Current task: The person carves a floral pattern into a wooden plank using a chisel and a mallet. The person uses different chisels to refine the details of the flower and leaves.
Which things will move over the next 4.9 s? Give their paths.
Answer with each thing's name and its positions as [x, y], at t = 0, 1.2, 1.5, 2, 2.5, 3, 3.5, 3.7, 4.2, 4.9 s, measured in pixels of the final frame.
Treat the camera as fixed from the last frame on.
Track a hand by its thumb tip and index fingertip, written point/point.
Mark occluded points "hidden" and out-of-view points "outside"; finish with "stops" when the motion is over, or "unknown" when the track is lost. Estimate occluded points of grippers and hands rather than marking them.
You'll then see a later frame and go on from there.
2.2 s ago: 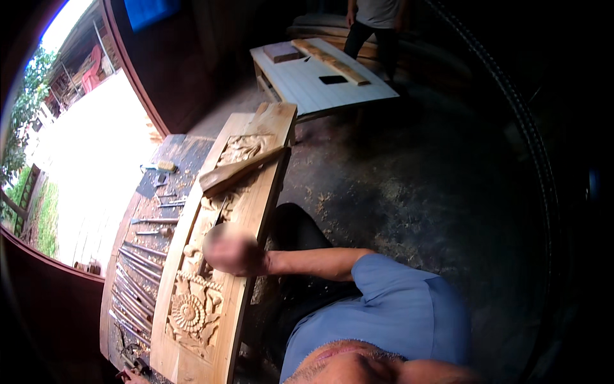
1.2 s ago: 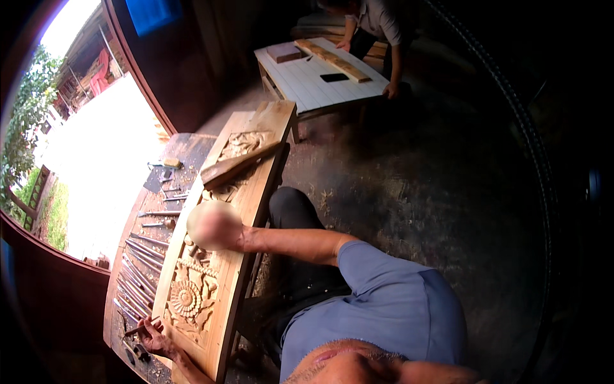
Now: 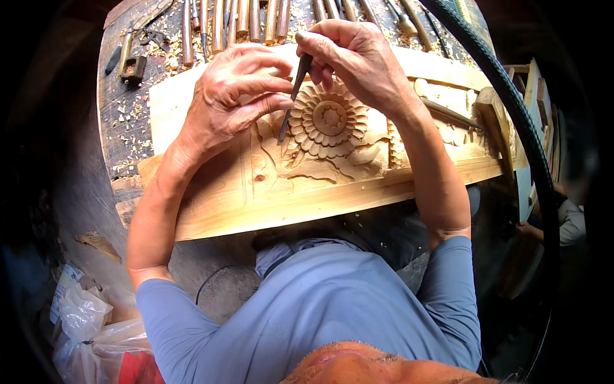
short chisel with reddish-brown handle: [298, 82] [299, 85] [297, 82] [291, 91] [290, 94] [294, 81] [314, 51] [334, 62] [297, 92] [291, 93]
left hand: [287, 105]/[290, 88] [284, 112]/[292, 95] [282, 112]/[282, 99] [279, 112]/[283, 97] [279, 115]/[283, 103] [279, 109]/[286, 96] [276, 112]/[279, 99] [272, 87]/[269, 84] [285, 116]/[290, 99] [281, 112]/[286, 95]
right hand: [300, 39]/[300, 55] [312, 41]/[305, 55] [325, 34]/[308, 39] [290, 58]/[316, 65] [287, 59]/[305, 62] [294, 43]/[302, 55] [350, 2]/[334, 13] [351, 13]/[336, 21] [297, 60]/[298, 55] [292, 60]/[306, 64]

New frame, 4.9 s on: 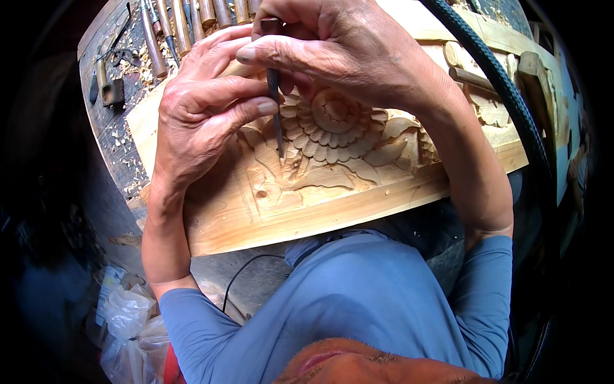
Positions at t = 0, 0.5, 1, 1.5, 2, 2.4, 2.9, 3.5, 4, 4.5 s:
short chisel with reddish-brown handle: [273, 86] [269, 86] [271, 87] [272, 65] [275, 86] [273, 88] [275, 93] [293, 69] [286, 92] [282, 104]
left hand: [270, 110]/[271, 86] [262, 100]/[269, 74] [265, 110]/[264, 88] [258, 99]/[265, 83] [266, 119]/[272, 92] [266, 115]/[270, 93] [273, 126]/[273, 101] [253, 81]/[267, 71] [245, 76]/[259, 61] [247, 72]/[258, 60]
right hand: [257, 46]/[284, 43] [247, 46]/[266, 41] [246, 44]/[256, 44] [270, 10]/[258, 29] [256, 52]/[271, 45] [252, 57]/[269, 47] [245, 59]/[257, 52] [286, 20]/[279, 25] [265, 57]/[278, 62] [252, 52]/[283, 75]

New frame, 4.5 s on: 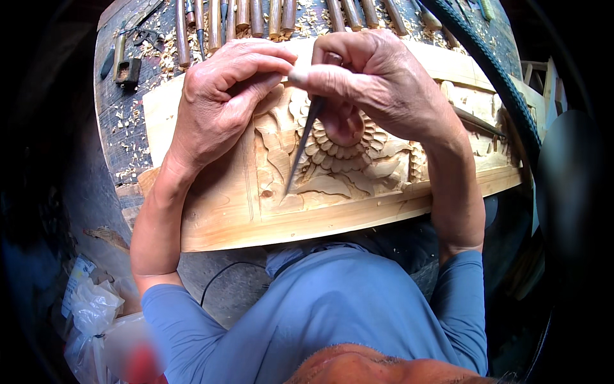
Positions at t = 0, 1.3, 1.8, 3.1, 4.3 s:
short chisel with reddish-brown handle: [312, 115] [199, 188] [222, 199] [230, 213] [243, 220]
left hand: [276, 81]/[288, 73] [252, 174]/[243, 163] [262, 176]/[255, 169] [267, 186]/[253, 181] [273, 191]/[261, 189]
right hand: [299, 65]/[315, 91] [417, 157]/[428, 121] [405, 148]/[409, 145] stops

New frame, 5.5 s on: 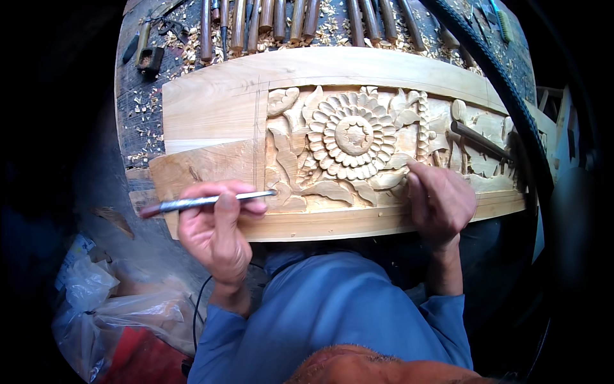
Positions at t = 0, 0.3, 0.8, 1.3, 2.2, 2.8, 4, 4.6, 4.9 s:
short chisel with reddish-brown handle: [200, 202] [185, 209] [182, 207] [166, 213] [263, 26] hidden hidden [344, 11] [344, 11]
long chisel with dark brown handle: [482, 142] [482, 142] [482, 142] [482, 142] [482, 142] [480, 148] [425, 250] [47, 137] [80, 91]
left hand: [221, 192]/[216, 187] [199, 197]/[193, 194] [182, 199]/[191, 187] [177, 196]/[185, 182] [250, 16]/[266, 5] outside [422, 294]/[421, 209] [59, 111]/[67, 97] [97, 74]/[98, 73]
right hand: [410, 171]/[415, 164] [411, 187]/[414, 175] [410, 177]/[413, 168] [471, 171]/[477, 162] [473, 163]/[484, 141] [475, 151]/[479, 130] [444, 217]/[456, 216] [434, 193]/[439, 193] [433, 188]/[439, 189]

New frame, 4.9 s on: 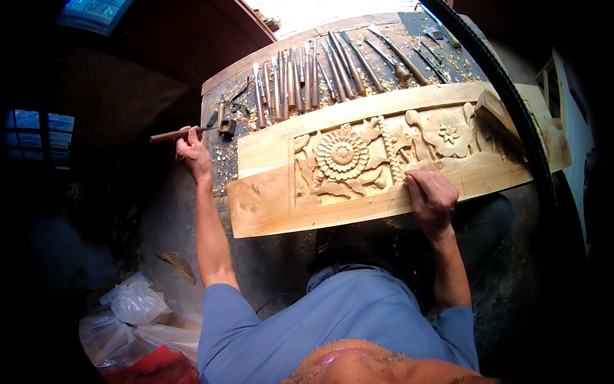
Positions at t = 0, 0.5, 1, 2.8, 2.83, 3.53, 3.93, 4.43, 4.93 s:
long chisel with dark brown handle: [180, 133] [192, 124] [340, 236] [320, 228] [321, 228] [319, 225] stops
left hand: [194, 126]/[193, 126] [204, 123]/[203, 122] [337, 220]/[342, 211] [321, 222]/[324, 204] [321, 222]/[324, 204] [312, 220]/[322, 205] [314, 222]/[324, 207] stops
right hand: [410, 176]/[413, 174] [410, 180]/[411, 176] [342, 247]/[341, 234] [297, 272]/[322, 264] [296, 272]/[322, 264] [294, 269]/[313, 266] [297, 269]/[314, 266] [291, 267]/[312, 264] [292, 267]/[319, 261]

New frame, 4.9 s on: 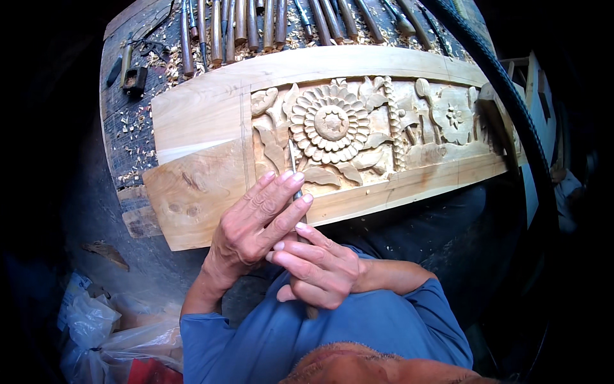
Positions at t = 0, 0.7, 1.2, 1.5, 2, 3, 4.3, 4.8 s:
long chisel with dark brown handle: [302, 227] [302, 221] [300, 210] [301, 235] [300, 222] [295, 220] [305, 217] [304, 217]
left hand: [294, 228]/[305, 198] [291, 223]/[301, 194] [290, 227]/[285, 198] [311, 234]/[305, 196] [302, 220]/[302, 183] [290, 211]/[301, 175] [300, 212]/[308, 179] [300, 212]/[308, 177]
right hand: [276, 293]/[306, 274] [280, 277]/[301, 264] [298, 275]/[298, 268] [286, 298]/[301, 284] [282, 291]/[303, 274] [269, 291]/[295, 269] [293, 269]/[298, 269] [293, 269]/[302, 270]

